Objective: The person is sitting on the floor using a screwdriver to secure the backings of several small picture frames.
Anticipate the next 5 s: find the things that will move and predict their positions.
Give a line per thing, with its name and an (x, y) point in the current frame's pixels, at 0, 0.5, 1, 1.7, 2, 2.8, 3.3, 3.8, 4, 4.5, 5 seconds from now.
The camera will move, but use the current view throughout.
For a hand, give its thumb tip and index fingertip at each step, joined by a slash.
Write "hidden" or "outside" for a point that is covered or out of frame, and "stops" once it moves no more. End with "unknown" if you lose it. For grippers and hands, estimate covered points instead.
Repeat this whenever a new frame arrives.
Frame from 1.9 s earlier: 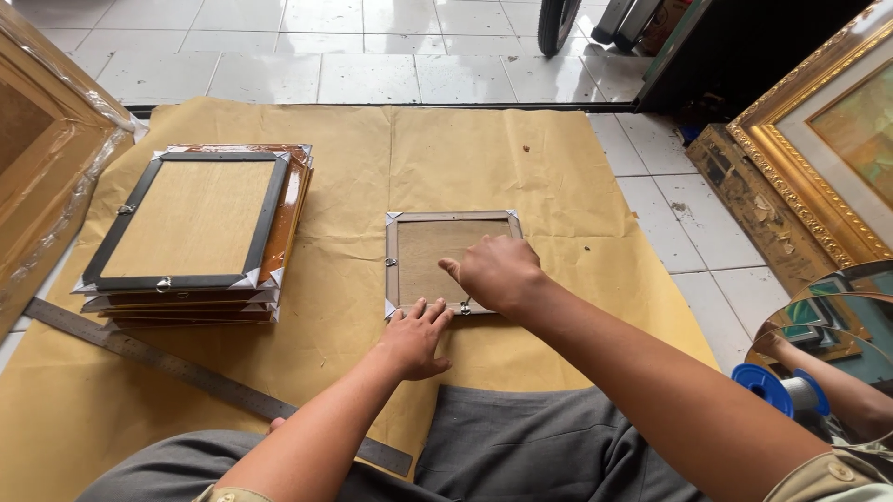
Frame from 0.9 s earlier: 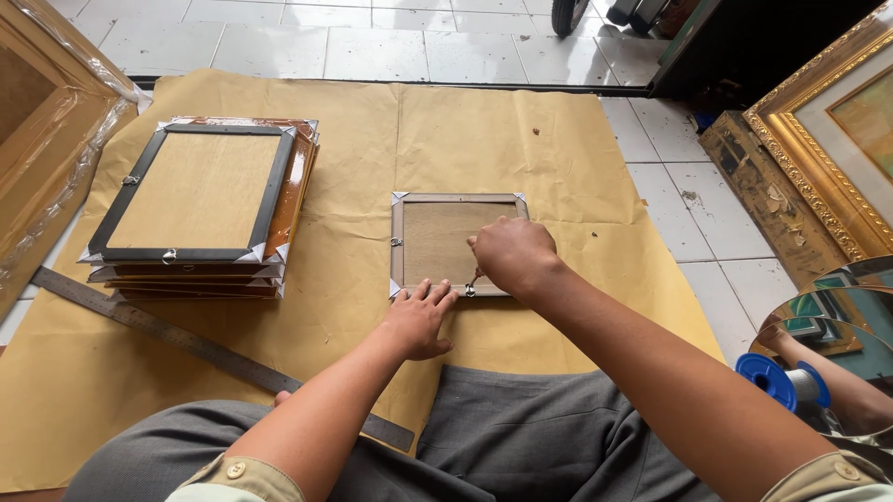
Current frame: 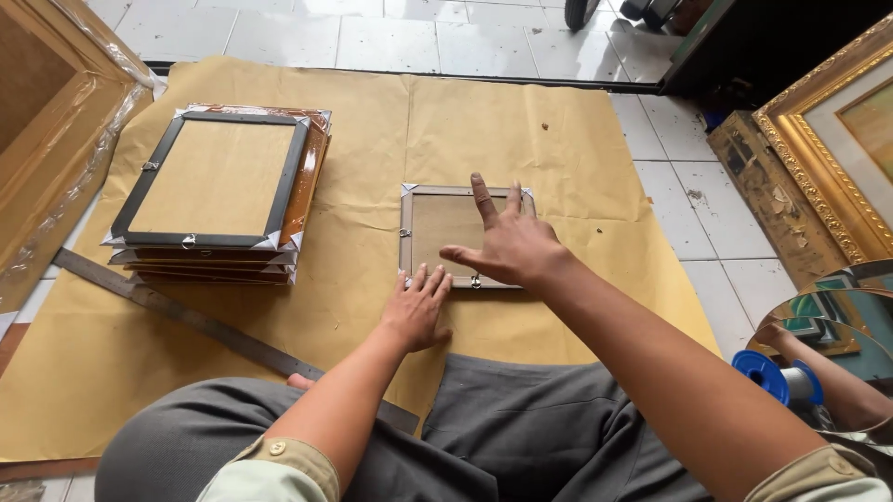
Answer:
right hand: (446, 243)/(476, 175) (480, 262)/(480, 259) (463, 226)/(500, 213) (515, 260)/(458, 204) (464, 239)/(510, 245) (470, 271)/(480, 183) (487, 259)/(484, 258) (454, 241)/(490, 191) (478, 257)/(501, 254) (479, 261)/(457, 253) (483, 259)/(499, 254)

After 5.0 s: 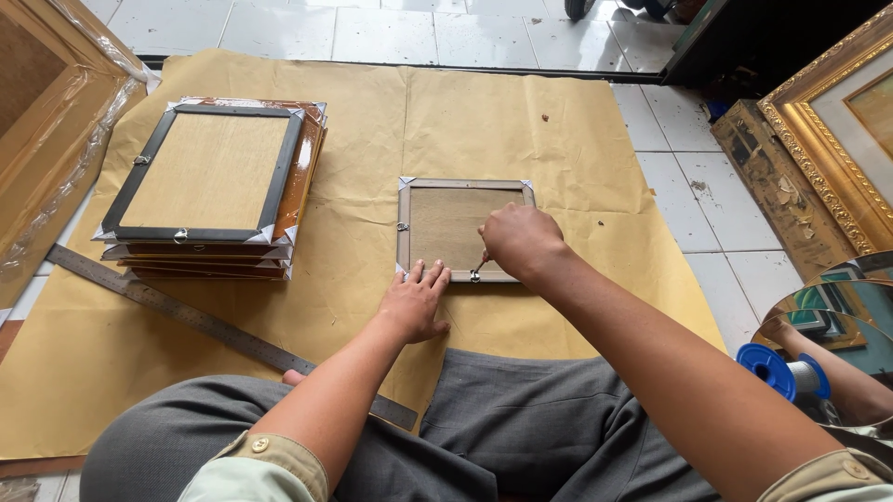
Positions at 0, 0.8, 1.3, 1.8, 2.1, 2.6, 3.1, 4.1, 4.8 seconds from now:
right hand: (485, 253)/(502, 248) (463, 225)/(507, 241) (478, 252)/(472, 256) (488, 253)/(502, 249) (478, 252)/(478, 254) (463, 235)/(497, 245) (489, 249)/(478, 263) (506, 239)/(479, 253) (477, 251)/(475, 246)

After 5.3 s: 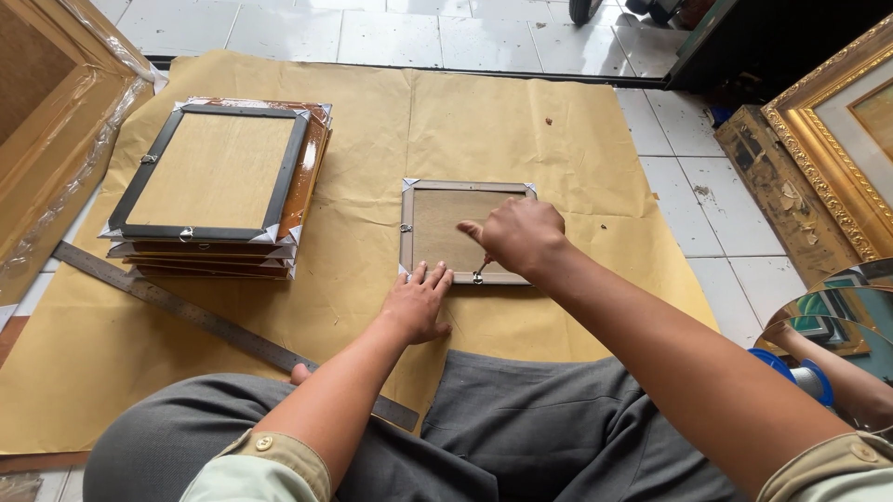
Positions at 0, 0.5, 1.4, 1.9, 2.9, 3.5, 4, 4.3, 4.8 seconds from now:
screwdriver with clear and red handle: (488, 258) (483, 252) (486, 251) (490, 255) (486, 254) (508, 192) (429, 260) (436, 259) (439, 262)
left hand: (446, 329)/(447, 272) (446, 330)/(448, 273) (446, 330)/(447, 273) (445, 329)/(447, 272) (443, 327)/(446, 271) (473, 262)/(468, 255) (431, 246)/(430, 254) (440, 264)/(434, 254) (441, 271)/(435, 254)
right hand: (466, 222)/(499, 256) (480, 248)/(473, 256) (503, 271)/(461, 187) (489, 243)/(505, 246) (485, 252)/(488, 258) (523, 204)/(539, 189) (490, 259)/(490, 258) (483, 266)/(483, 266) (480, 263)/(482, 268)

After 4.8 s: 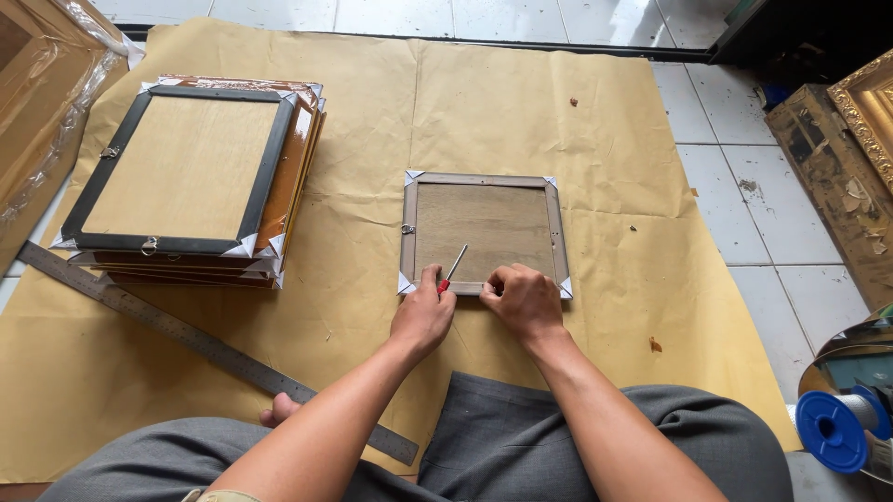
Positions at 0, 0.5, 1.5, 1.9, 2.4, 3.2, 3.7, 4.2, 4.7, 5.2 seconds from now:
screwdriver with clear and red handle: (444, 284) (445, 286) (448, 299) (440, 301) (444, 301) (441, 313) (439, 314) (446, 306) stops
small metal ring hanger: (485, 291) (485, 291) (485, 291) (485, 291) (485, 291) (483, 297) (482, 295) (671, 204) (646, 266) (646, 291)
tiny dark screw: hidden (501, 268) (665, 206) (631, 224) (632, 236) stops
left hand: (446, 297)/(439, 273) (447, 298)/(439, 273) (444, 314)/(435, 268) (432, 312)/(432, 267) (439, 314)/(434, 267) (439, 324)/(434, 287) (435, 329)/(435, 289) (433, 325)/(433, 283) (442, 318)/(438, 273) (443, 317)/(438, 273)
right hand: (491, 284)/(493, 288) (508, 271)/(506, 267) (672, 205)/(672, 209) (643, 222)/(643, 229) (652, 224)/(649, 230) (497, 305)/(500, 296) (488, 299)/(491, 296) (671, 212)/(680, 209) (661, 270)/(661, 277) (662, 293)/(664, 298)

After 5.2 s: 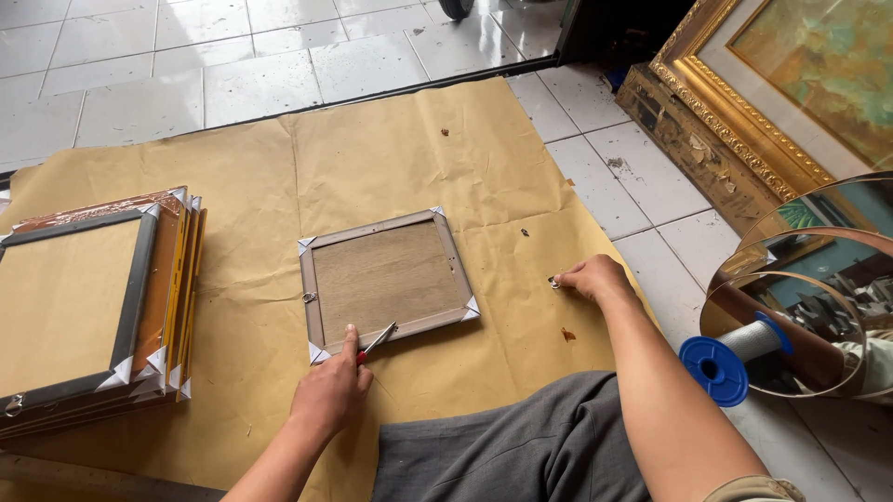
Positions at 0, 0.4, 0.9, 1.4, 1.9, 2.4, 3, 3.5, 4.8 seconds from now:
small grey-brown picture frame: (386, 283) (386, 283) (391, 282) (399, 273) (410, 276) (386, 281) (382, 290) (382, 290) (366, 288)
screwdriver with clear and red handle: (364, 356) (338, 361) (285, 330) (333, 340) (309, 318) (328, 356) (346, 340) (447, 303) (401, 325)
left hand: (359, 371)/(345, 329) (339, 375)/(330, 335) (304, 345)/(307, 326) (343, 358)/(352, 339) (317, 342)/(335, 306) (333, 380)/(349, 363) (336, 336)/(339, 315) (378, 397)/(371, 340) (391, 402)/(397, 343)
right hand: (559, 282)/(564, 286) (548, 290)/(544, 289) (459, 335)/(490, 317) (465, 278)/(492, 262) (451, 315)/(477, 303) (452, 301)/(471, 287) (385, 357)/(382, 348) (451, 266)/(473, 253) (395, 307)/(404, 288)

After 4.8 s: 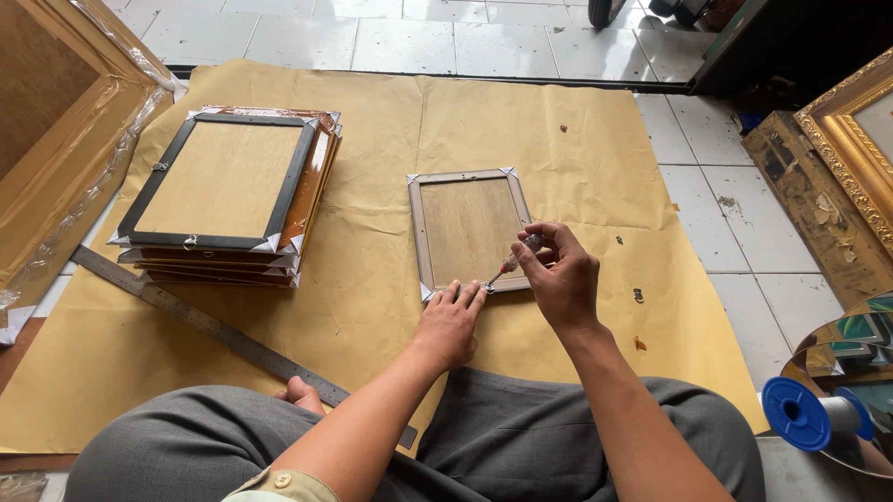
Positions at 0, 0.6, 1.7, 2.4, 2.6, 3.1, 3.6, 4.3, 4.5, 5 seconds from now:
right hand: (516, 242)/(527, 230) (516, 243)/(530, 232) (502, 243)/(556, 262) (511, 248)/(558, 259) (513, 245)/(559, 259) (512, 247)/(556, 260) (509, 248)/(554, 260) (501, 263)/(537, 253) (506, 248)/(536, 240) (502, 240)/(543, 268)

